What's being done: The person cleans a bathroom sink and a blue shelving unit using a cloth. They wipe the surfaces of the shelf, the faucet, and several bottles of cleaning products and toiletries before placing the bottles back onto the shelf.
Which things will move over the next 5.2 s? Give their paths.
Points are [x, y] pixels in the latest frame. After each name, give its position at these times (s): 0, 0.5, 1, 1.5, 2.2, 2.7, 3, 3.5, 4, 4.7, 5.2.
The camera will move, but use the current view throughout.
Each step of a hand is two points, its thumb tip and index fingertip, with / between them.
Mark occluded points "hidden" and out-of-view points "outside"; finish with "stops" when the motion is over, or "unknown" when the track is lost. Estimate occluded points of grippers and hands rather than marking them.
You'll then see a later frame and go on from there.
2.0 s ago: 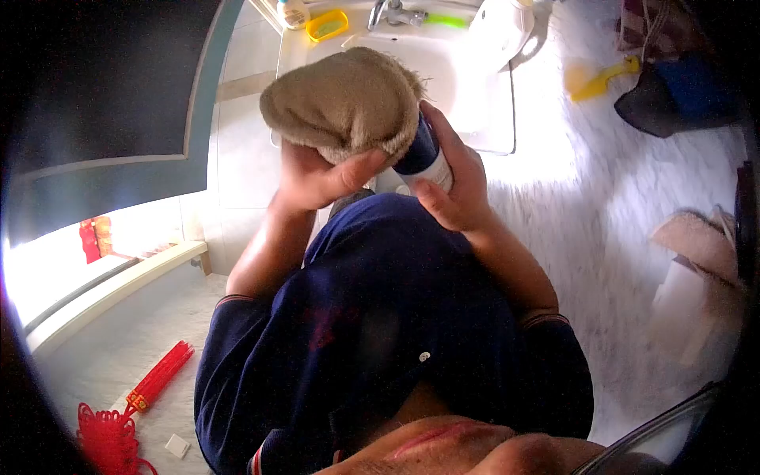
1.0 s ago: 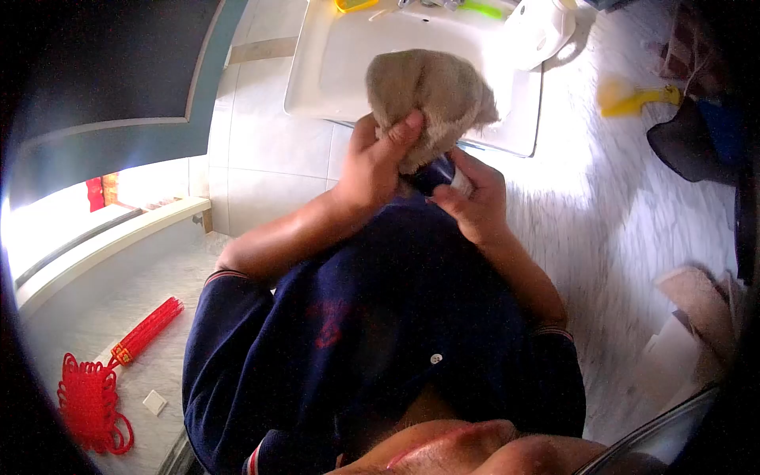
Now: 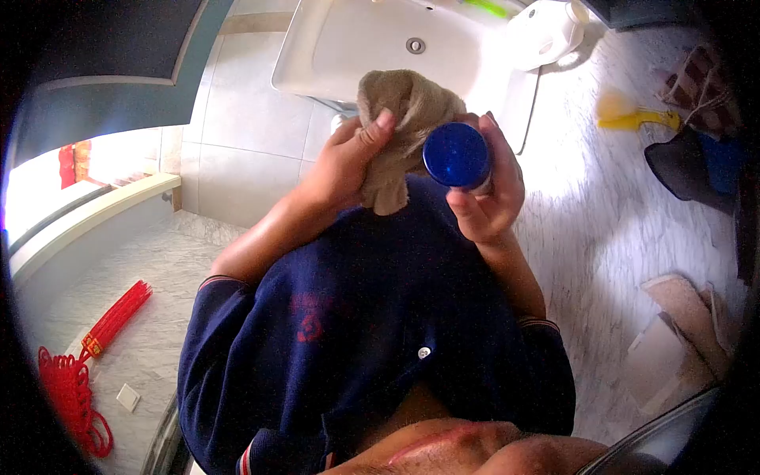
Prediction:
beige cleaning cloth: [401, 125] [361, 111] [377, 105] [415, 72] [380, 12] hidden hidden hidden hidden hidden hidden
small white bottle with blue cap: [461, 160] [404, 90] [444, 89] [406, 124] [346, 52] [333, 50] [329, 55] [313, 56] [331, 42] [323, 41] [326, 38]
left hand: [383, 104]/[411, 113] [343, 61]/[397, 62] [380, 72]/[390, 88] [392, 133]/[426, 103] [357, 69]/[364, 47] [343, 60]/[350, 52] [337, 59]/[340, 54] [318, 54]/[325, 50] [335, 40]/[340, 41] [325, 36]/[333, 35] [329, 32]/[335, 32]
right hand: [437, 196]/[481, 115] [365, 118]/[398, 49] [427, 108]/[446, 64] [404, 152]/[427, 73] [408, 3]/outside unknown

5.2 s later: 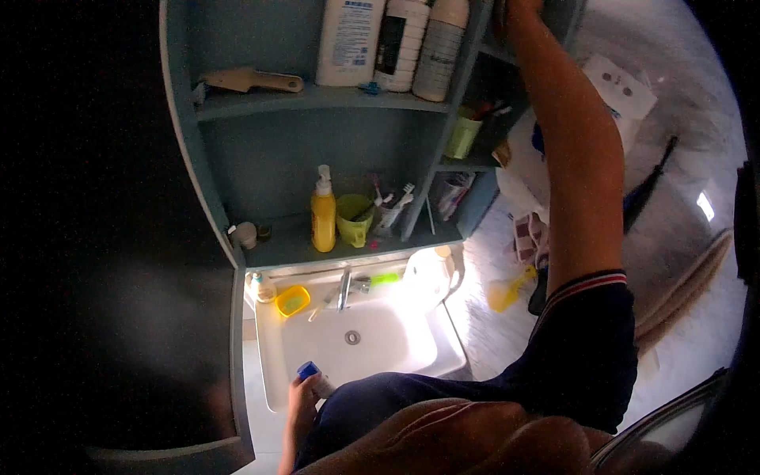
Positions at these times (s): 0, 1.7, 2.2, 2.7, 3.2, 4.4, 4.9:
small white bottle with blue cap: [315, 379] [313, 391] [303, 404] [308, 405] [319, 396] [317, 401] [310, 407]
tiny pink item: [373, 245] [373, 245] [374, 245] [376, 250] [451, 237] [446, 230] [446, 230]
left hand: [315, 375]/[317, 372] [314, 385]/[315, 385] [302, 399]/[305, 399] [306, 401]/[309, 401] [317, 390]/[320, 390] [314, 395]/[319, 397] [306, 401]/[312, 403]
right hand: outside [494, 62]/[498, 49] [368, 255]/[374, 240] [373, 251]/[376, 253] [451, 236]/[448, 234] [416, 258]/[415, 248] [393, 239]/[395, 239]

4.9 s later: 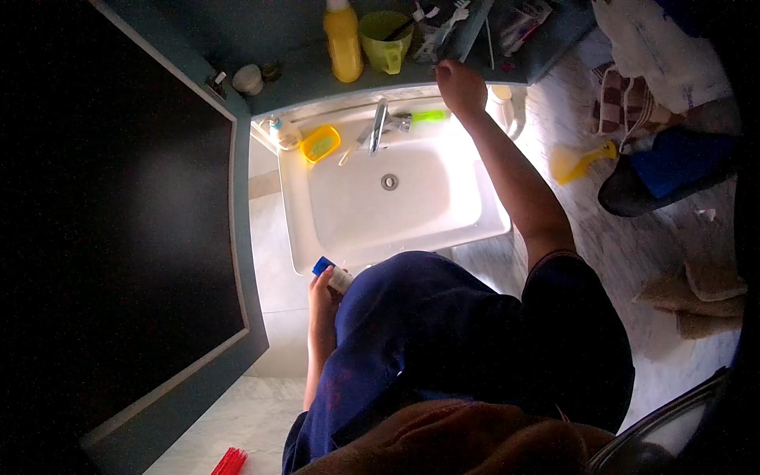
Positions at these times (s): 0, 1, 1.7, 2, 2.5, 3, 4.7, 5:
small white bottle with blue cap: [332, 274] [332, 274] [330, 266] [332, 264] [338, 254] [329, 248] [341, 237] [339, 241]
left hand: [328, 268]/[336, 269] [331, 269]/[337, 270] [333, 265]/[332, 260] [333, 261]/[333, 256] [342, 252]/[343, 250] [334, 243]/[335, 243] [347, 235]/[347, 238] [346, 239]/[346, 241]
right hand: [441, 67]/[442, 68] [512, 75]/[514, 74] unknown

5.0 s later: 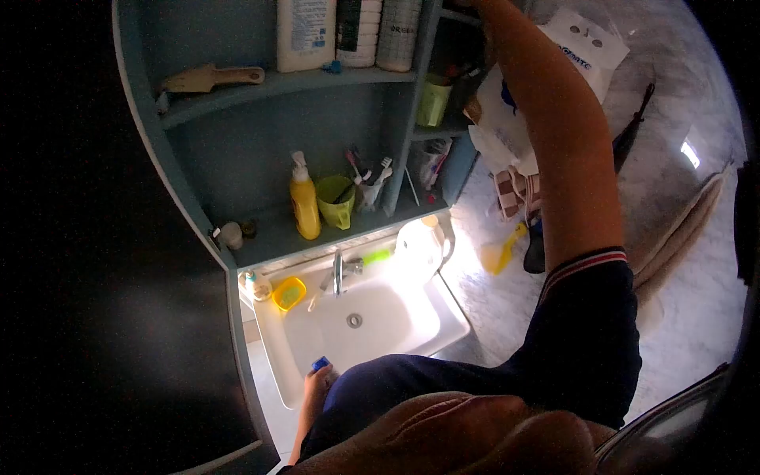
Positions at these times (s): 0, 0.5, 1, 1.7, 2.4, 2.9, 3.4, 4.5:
right hand: [461, 8]/[464, 3] outside outside outside outside unknown

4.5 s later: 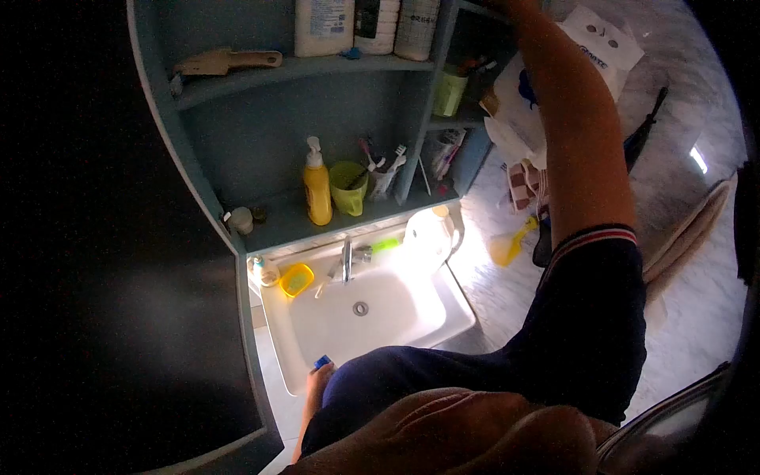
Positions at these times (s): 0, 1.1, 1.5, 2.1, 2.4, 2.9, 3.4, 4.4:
beige cleaning cloth: hidden hidden outside outside [493, 9] [489, 3] [487, 4] hidden
small white bottle with blue cap: hidden [328, 368] [325, 378] [327, 372] [329, 373] [325, 373] [319, 382] hidden

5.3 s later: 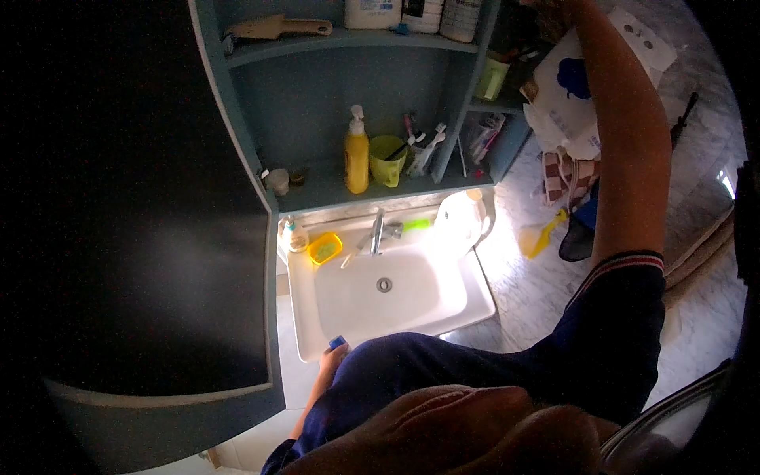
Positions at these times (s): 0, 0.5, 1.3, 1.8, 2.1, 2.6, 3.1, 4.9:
beige cleaning cloth: [549, 17] [539, 6] outside [533, 13] [514, 16] [418, 273] [450, 305] [599, 10]
small white bottle with blue cap: [338, 344] [341, 343] [344, 342] [344, 343] [345, 348] [349, 340] [389, 273] [369, 310]

